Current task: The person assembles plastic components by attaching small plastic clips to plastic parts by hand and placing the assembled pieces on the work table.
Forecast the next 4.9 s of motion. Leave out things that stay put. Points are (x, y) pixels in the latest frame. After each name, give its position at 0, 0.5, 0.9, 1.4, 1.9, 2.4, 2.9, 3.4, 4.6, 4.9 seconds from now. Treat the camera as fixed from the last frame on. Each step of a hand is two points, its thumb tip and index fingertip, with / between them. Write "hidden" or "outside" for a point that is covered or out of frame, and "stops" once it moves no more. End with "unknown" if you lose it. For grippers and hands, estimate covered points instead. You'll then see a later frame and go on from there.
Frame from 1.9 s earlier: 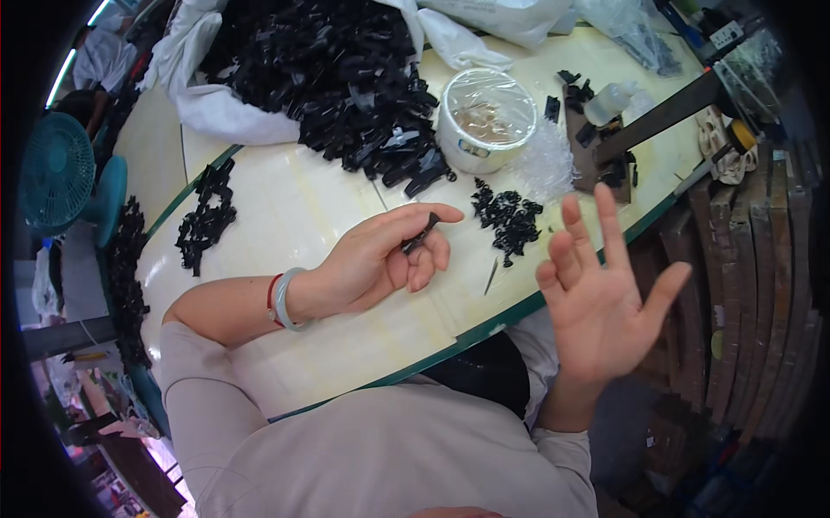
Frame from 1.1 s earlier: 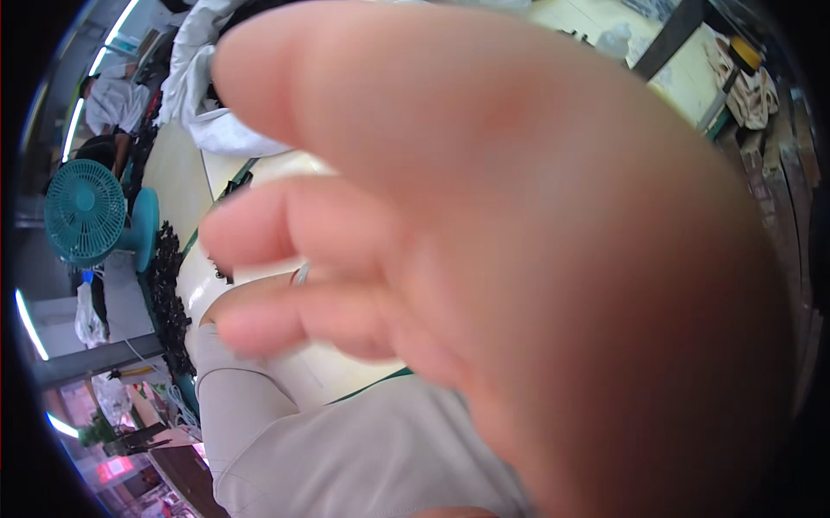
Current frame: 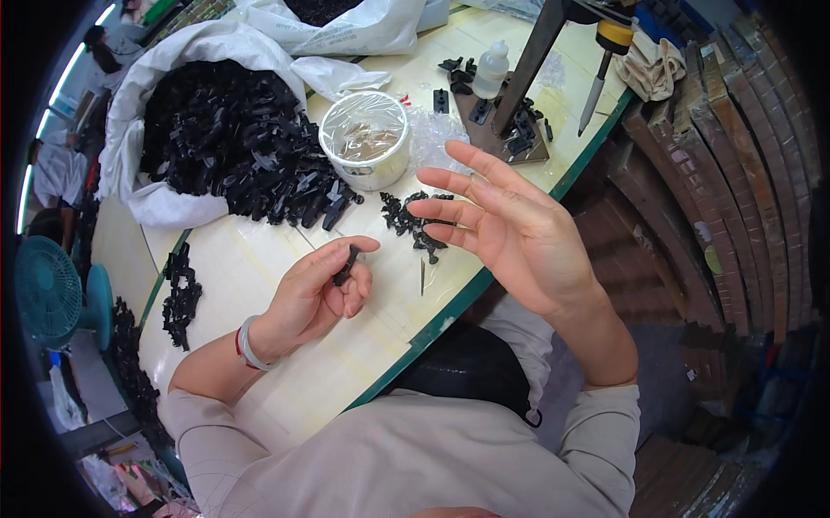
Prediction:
left hand: (337, 247)/(374, 248) (335, 244)/(371, 244) (342, 249)/(377, 251) (351, 247)/(390, 251) (344, 244)/(381, 250) (342, 248)/(380, 258) (325, 252)/(352, 262) (326, 249)/(352, 259) (347, 254)/(380, 275) (347, 252)/(376, 249)
right hand: (483, 173)/(447, 149) (403, 187)/(396, 135) (158, 186)/(216, 130) (264, 303)/(295, 177) (488, 237)/(465, 186) (478, 208)/(455, 174) (724, 444)/(778, 370) unknown

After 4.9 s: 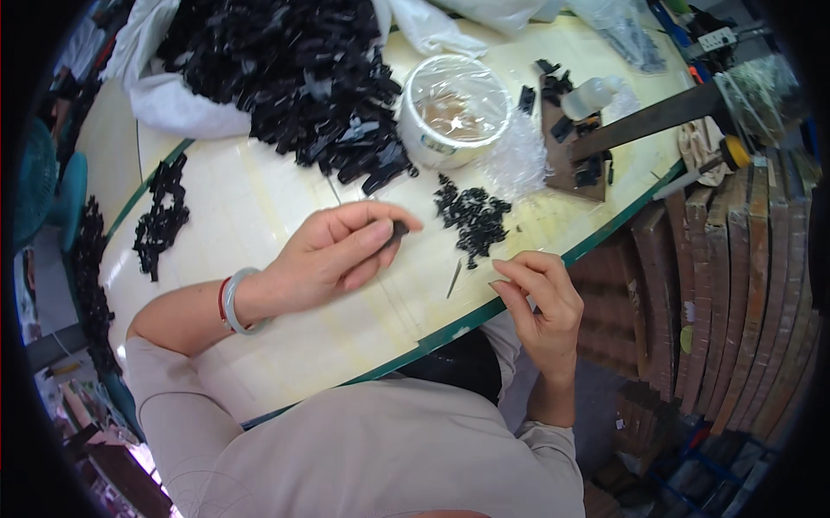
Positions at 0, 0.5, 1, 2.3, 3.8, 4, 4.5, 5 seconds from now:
long black plastic part: (394, 233) (390, 213) (342, 241) (378, 231) (395, 251) (398, 267) (221, 230) (221, 230)
small black plastic clip: hidden (474, 268) (427, 252) (463, 107) (410, 239) (404, 254) hidden hidden
small black plastic clip: hidden hidden hidden hidden hidden hidden (499, 240) (531, 225)
left hand: (386, 228)/(415, 233) (386, 226)/(417, 211) (407, 265)/(417, 239) (407, 249)/(441, 239) (394, 257)/(415, 252) (386, 269)/(402, 262) (210, 239)/(209, 228) (328, 212)/(330, 179)
right hand: (504, 286)/(516, 256) (478, 282)/(483, 270) (441, 251)/(426, 248) (492, 121)/(472, 99) (436, 255)/(420, 230) (427, 274)/(417, 246) (517, 244)/(513, 235) (532, 234)/(535, 223)

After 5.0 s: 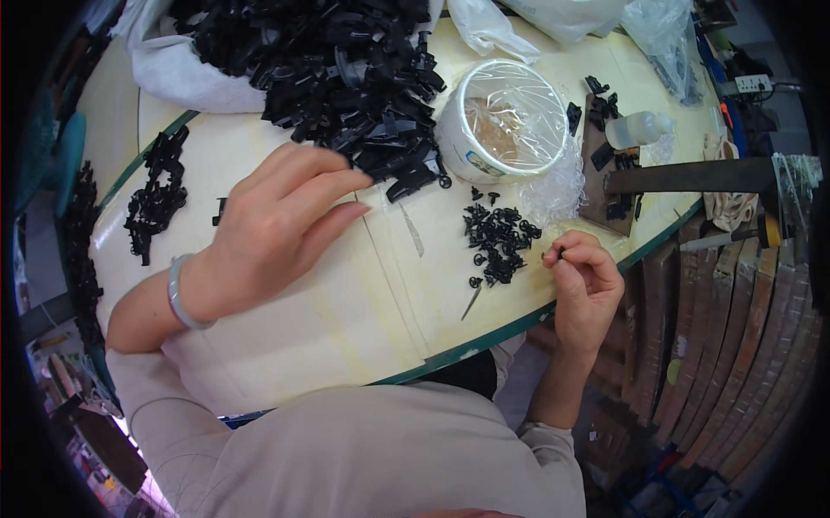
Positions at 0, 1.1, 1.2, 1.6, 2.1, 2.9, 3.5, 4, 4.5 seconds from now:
long black plastic part: hidden (423, 211) (422, 212) (425, 212) (419, 226) (418, 218) (417, 234) (421, 236) (424, 242)
small black plastic clip: (560, 254) (537, 256) (535, 256) (534, 256) (567, 196) (524, 119) (550, 130) (504, 241) (464, 232)
left hand: (351, 213)/(359, 178) (400, 228)/(401, 217) (398, 227)/(402, 216) (403, 228)/(408, 216) (408, 232)/(422, 216) (409, 231)/(430, 211) (428, 244)/(451, 221) (432, 233)/(450, 217) (428, 240)/(446, 223)
right hand: (559, 263)/(565, 253) (531, 266)/(544, 247) (528, 267)/(542, 249) (526, 265)/(537, 247) (567, 206)/(577, 187) (543, 131)/(539, 112) (557, 146)/(556, 125) (499, 254)/(510, 235) (463, 244)/(472, 228)

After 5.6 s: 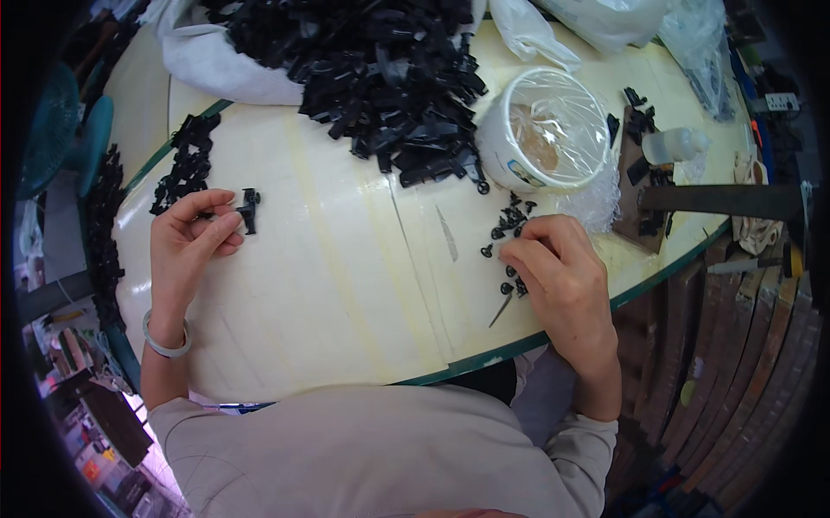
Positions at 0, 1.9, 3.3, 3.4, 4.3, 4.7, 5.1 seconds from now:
long black plastic part: hidden (404, 246) (427, 239) (426, 240) (429, 236) (433, 236) (444, 242)
small black plastic clip: hidden (541, 257) (565, 242) (567, 238) (566, 131) (586, 143) (493, 234)
left hand: (231, 218)/(230, 196) (412, 267)/(429, 237) (419, 245)/(445, 223) (419, 246)/(445, 224) (422, 242)/(449, 218) (419, 238)/(446, 212) (431, 244)/(449, 223)
right hand: (527, 269)/(519, 246) (544, 269)/(543, 247) (563, 255)/(570, 233) (565, 253)/(571, 230) (587, 147)/(585, 127) (595, 162)/(592, 137) (496, 247)/(501, 228)

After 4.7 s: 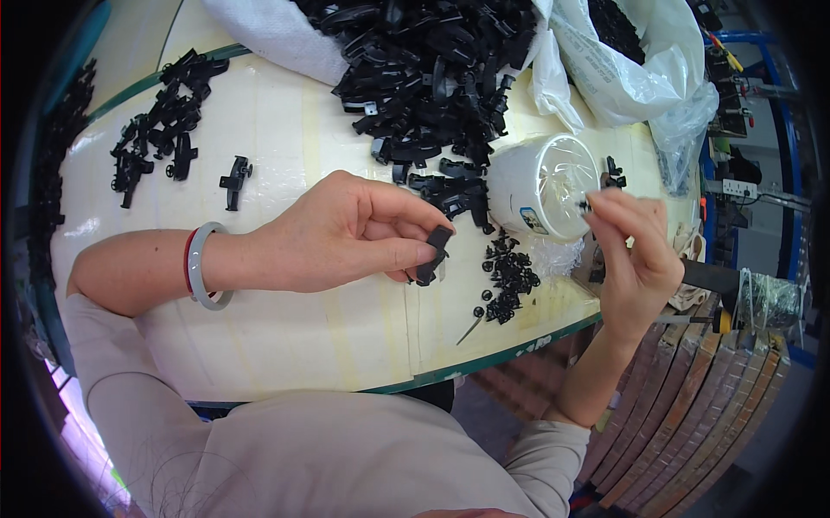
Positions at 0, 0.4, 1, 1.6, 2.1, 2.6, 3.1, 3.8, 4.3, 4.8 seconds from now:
long black plastic part: (432, 255) (435, 266) (435, 269) (434, 271) (428, 272) (423, 266) (438, 262) (438, 257) (429, 255) (436, 253)
small black plastic clip: (584, 205) (491, 264) (467, 257) (453, 257) (454, 258) (463, 254) (486, 253) (568, 185) (568, 215) (469, 242)
right hand: (584, 220)/(593, 202) (487, 276)/(503, 262) (464, 269)/(479, 254) (458, 276)/(463, 260) (456, 269)/(466, 256) (458, 271)/(469, 251) (480, 268)/(495, 254) (583, 201)/(586, 186) (575, 230)/(582, 212) (475, 257)/(486, 238)

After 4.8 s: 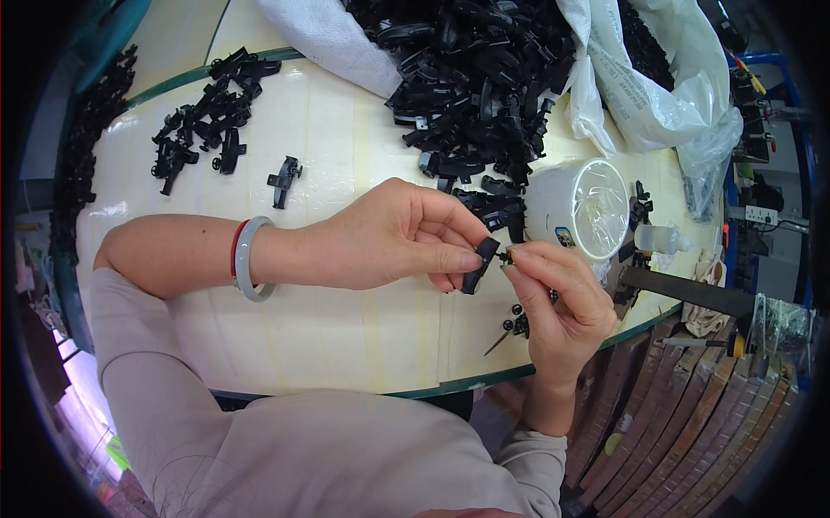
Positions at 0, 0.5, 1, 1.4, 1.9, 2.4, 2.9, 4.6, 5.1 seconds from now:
long black plastic part: (479, 265) (481, 266) (473, 271) (422, 241) (183, 166) (186, 159) stops
long black plastic part: hidden hidden hidden (463, 277) (463, 277) (458, 278) (482, 295) (490, 292) (490, 294)
small black plastic clip: (504, 258) (501, 255) (488, 263) hidden hidden hidden hidden hidden hidden
small black plastic clip: hidden hidden hidden hidden (509, 328) (562, 321) (562, 313) (513, 288) (507, 289)
left hand: (470, 262)/(486, 251) (469, 260)/(486, 249) (466, 266)/(481, 254) (399, 236)/(410, 217) (208, 167)/(205, 138) (446, 303)/(465, 266) (459, 299)/(486, 285) (486, 283)/(500, 275) (483, 287)/(497, 278)
right hand: (509, 272)/(521, 255) (506, 270)/(516, 253) (498, 272)/(505, 258) (530, 296)/(554, 269) (513, 339)/(522, 319) (556, 329)/(558, 305) (565, 324)/(571, 305) (509, 298)/(527, 288) (499, 298)/(518, 289)

